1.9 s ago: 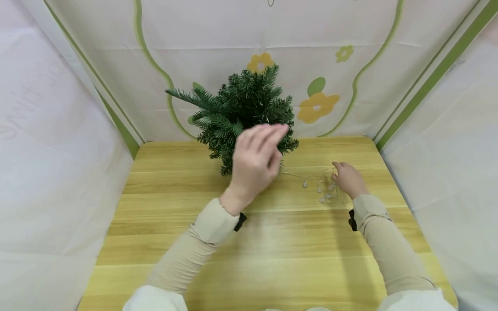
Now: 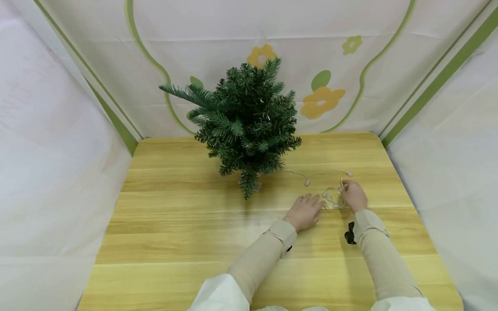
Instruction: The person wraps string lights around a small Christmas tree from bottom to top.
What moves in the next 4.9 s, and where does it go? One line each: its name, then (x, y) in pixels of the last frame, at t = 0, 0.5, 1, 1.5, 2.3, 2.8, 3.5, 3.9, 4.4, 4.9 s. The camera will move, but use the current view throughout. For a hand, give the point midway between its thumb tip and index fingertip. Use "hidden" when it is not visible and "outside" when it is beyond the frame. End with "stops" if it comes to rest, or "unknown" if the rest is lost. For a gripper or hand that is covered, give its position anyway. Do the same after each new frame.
white string lights with small round bulbs: (331, 194) (331, 195) (328, 197) (324, 197) (316, 209) (317, 209) (317, 186) (319, 203) (326, 176) (334, 160)
right hand: (344, 186) (344, 191) (340, 187) (332, 194) (328, 200) (332, 203) (345, 192) (345, 187) (374, 173) (396, 149)

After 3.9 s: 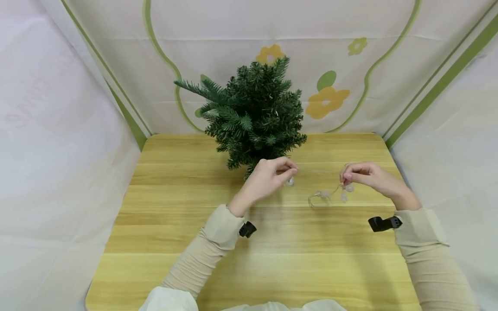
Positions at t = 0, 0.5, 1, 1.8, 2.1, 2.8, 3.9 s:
white string lights with small round bulbs: (325, 192) (332, 166) (341, 147) (323, 143) (311, 144) (300, 135) (303, 124)
left hand: (298, 172) (287, 170) (280, 159) (277, 163) (275, 154) (282, 143) (215, 129)
right hand: (349, 182) (377, 168) (399, 143) (366, 126) (355, 123) (338, 128) (375, 123)

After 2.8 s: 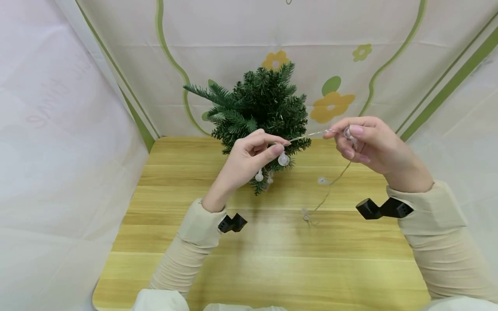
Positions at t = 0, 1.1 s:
white string lights with small round bulbs: (303, 137) (307, 127)
left hand: (286, 145) (222, 132)
right hand: (341, 131) (377, 127)

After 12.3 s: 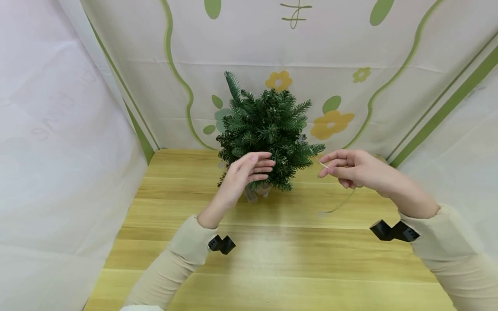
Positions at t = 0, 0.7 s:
white string lights with small round bulbs: (313, 156) (296, 162)
left hand: (265, 154) (291, 172)
right hand: (326, 164) (301, 197)

